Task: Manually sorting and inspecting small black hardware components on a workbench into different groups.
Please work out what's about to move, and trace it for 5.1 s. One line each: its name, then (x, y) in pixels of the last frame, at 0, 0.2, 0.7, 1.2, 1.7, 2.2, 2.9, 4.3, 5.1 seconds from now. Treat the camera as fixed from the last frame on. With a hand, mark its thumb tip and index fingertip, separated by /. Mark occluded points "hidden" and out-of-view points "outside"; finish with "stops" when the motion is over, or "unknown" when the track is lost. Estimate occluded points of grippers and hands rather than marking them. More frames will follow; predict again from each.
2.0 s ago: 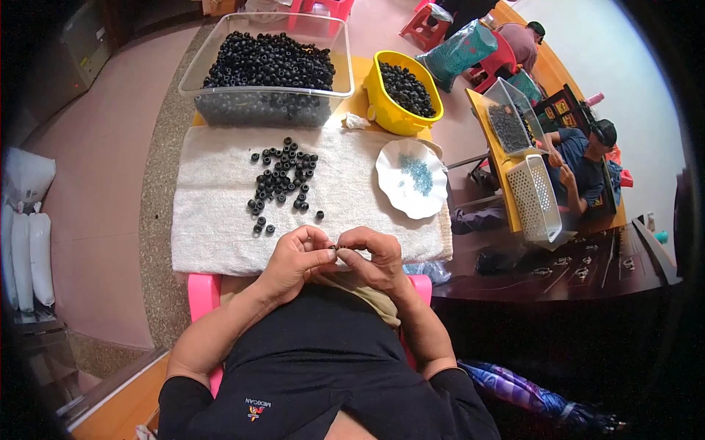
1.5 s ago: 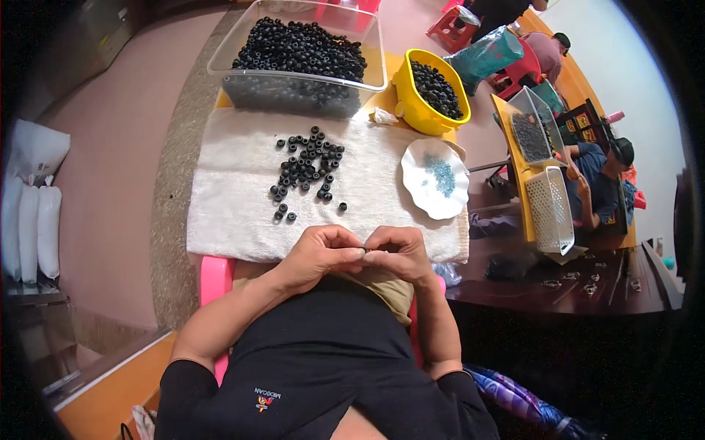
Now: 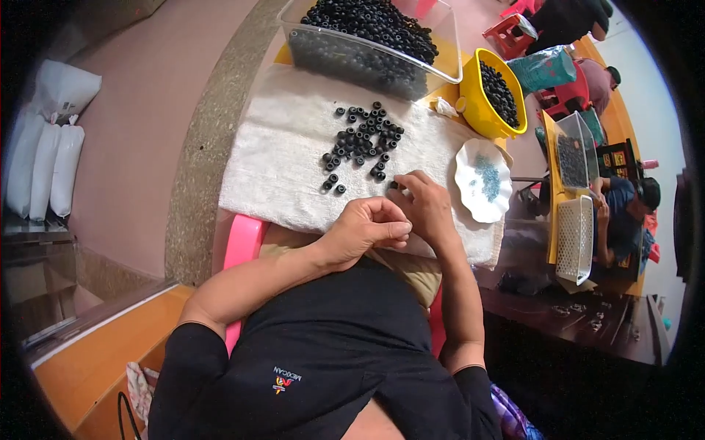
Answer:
left hand: (404, 225)/(404, 223) (404, 225)/(404, 222) (412, 235)/(412, 230) (411, 233)/(411, 226) (399, 213)/(397, 208) (399, 219)/(402, 211) (401, 221)/(400, 215) (393, 203)/(393, 201) (394, 209)/(391, 207)
right hand: (396, 194)/(398, 181) (401, 181)/(402, 168) (357, 165)/(359, 155) (369, 165)/(372, 159) (414, 195)/(412, 192) (408, 211)/(409, 208) (410, 217)/(410, 215) (397, 216)/(420, 198) (394, 219)/(410, 197)

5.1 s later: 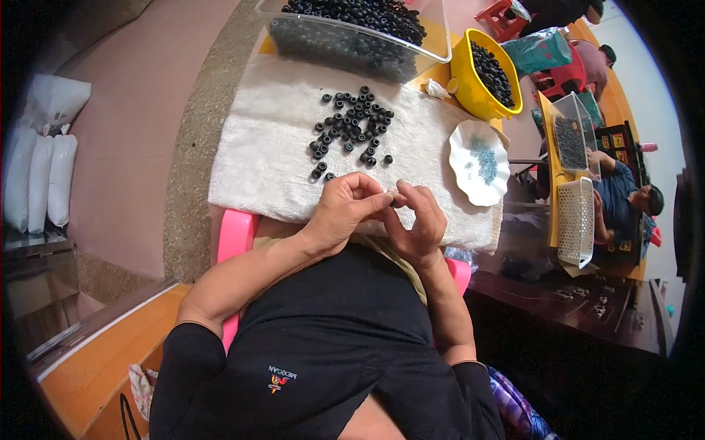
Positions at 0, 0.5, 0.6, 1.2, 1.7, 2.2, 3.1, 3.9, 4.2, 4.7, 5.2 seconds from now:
black plastic cap: (393, 201) (417, 179) (450, 152) hidden hidden hidden hidden hidden hidden hidden hidden
black plastic cap: hidden hidden hidden hidden hidden (345, 142) (374, 174) (382, 186) hidden hidden hidden
left hand: (386, 195)/(382, 193) (386, 195)/(384, 193) (385, 196)/(383, 193) (395, 210)/(393, 203) (403, 220)/(397, 217) (403, 215)/(396, 212) (376, 178)/(372, 176) (379, 189)/(382, 182) (382, 196)/(382, 190) (383, 200)/(382, 195) (383, 201)/(381, 197)
right hand: (386, 205)/(401, 182) (413, 183)/(421, 169) (446, 154)/(452, 143) (425, 130)/(426, 119) (341, 142)/(331, 135) (352, 149)/(346, 140) (382, 186)/(380, 169) (401, 180)/(401, 173) (462, 175)/(463, 169) (473, 178)/(471, 174) (473, 177)/(470, 169)

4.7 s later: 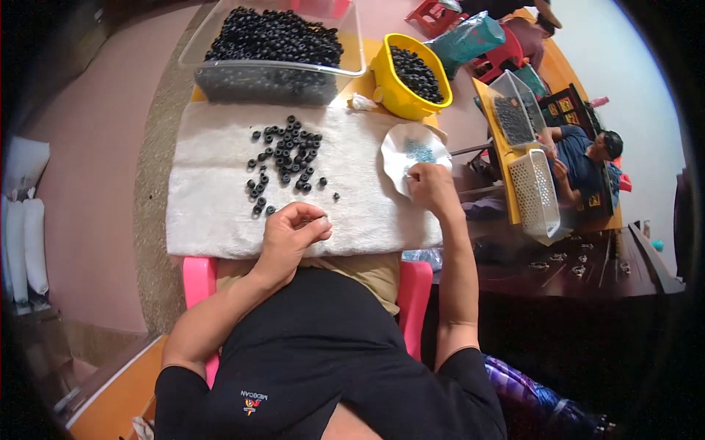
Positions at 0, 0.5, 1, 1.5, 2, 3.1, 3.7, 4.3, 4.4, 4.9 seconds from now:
small black insert: (336, 196) (336, 196) (336, 196) (336, 196) (336, 196) (330, 198) (337, 215) (335, 219) (336, 219) hidden
left hand: (325, 221)/(324, 216) (325, 223)/(323, 218) (326, 224)/(327, 219) (330, 224)/(331, 220) (334, 231)/(339, 227) (326, 219)/(325, 216) (326, 217)/(326, 215) (331, 225)/(332, 220) (330, 222)/(332, 218) (326, 218)/(327, 215)
right hand: (415, 179)/(413, 176) (413, 178)/(409, 172) (338, 227)/(338, 219) (344, 229)/(341, 220) (346, 234)/(344, 230) (341, 203)/(337, 197) (343, 217)/(341, 213) (341, 224)/(338, 221) (340, 221)/(338, 221) (339, 217)/(338, 208)

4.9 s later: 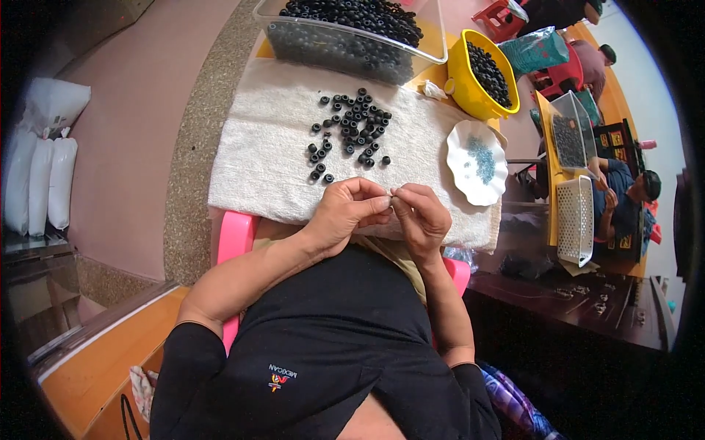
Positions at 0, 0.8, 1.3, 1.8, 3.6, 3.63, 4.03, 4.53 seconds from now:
left hand: (384, 198)/(384, 195) (383, 192)/(384, 194) (386, 198)/(386, 197) (388, 203)/(384, 203) (404, 230)/(401, 226) stops
right hand: (396, 200)/(398, 191) (389, 204)/(406, 189) (389, 207)/(405, 192) (384, 213)/(396, 199) (375, 168)/(368, 156) (374, 168)/(368, 157) (352, 154)/(344, 142) (342, 146)/(332, 135)

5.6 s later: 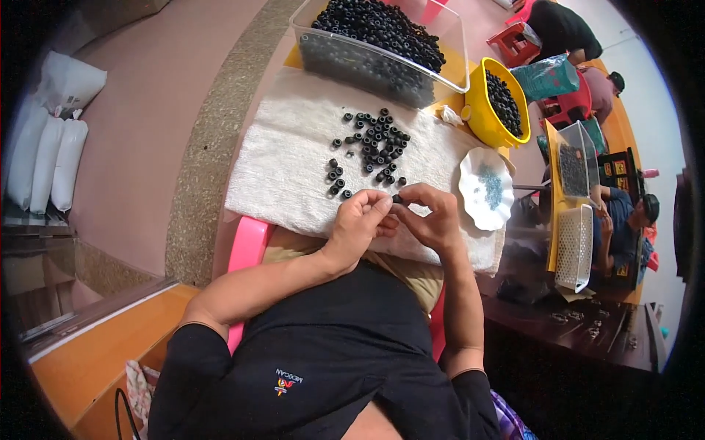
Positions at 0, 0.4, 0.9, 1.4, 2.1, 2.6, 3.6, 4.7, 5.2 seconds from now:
black plastic cap: (397, 199) (398, 207) (398, 211) (399, 215) hidden hidden hidden hidden (406, 215)
small black insert: hidden hidden (411, 195) (412, 196) (412, 196) (412, 196) (412, 196) hidden (408, 212)
left hand: (389, 203)/(391, 203) (394, 208)/(395, 208) (394, 205)/(393, 205) (393, 209)/(398, 202) (395, 212)/(399, 209) (396, 214)/(401, 211) (403, 225)/(406, 224) (397, 214)/(400, 212) (399, 218)/(404, 214)
right hand: (397, 210)/(401, 199) (398, 218)/(401, 209) (415, 204)/(415, 194) (467, 202)/(468, 193) (480, 204)/(477, 195) (470, 207)/(468, 200) (411, 234)/(411, 229) (415, 199)/(415, 194) (411, 215)/(409, 209)

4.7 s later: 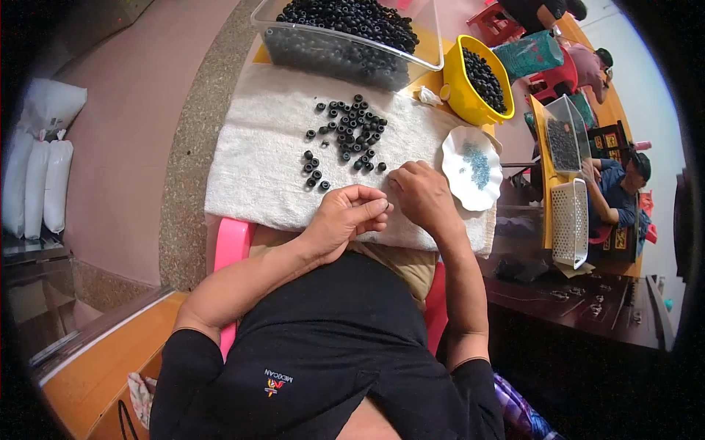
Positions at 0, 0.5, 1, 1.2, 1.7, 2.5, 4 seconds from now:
right hand: (399, 185)/(399, 180) (394, 201)/(391, 195) (395, 209)/(394, 203) (397, 212)/(395, 204) (395, 215)/(391, 209) (389, 213)/(385, 207) (386, 214)/(404, 195)

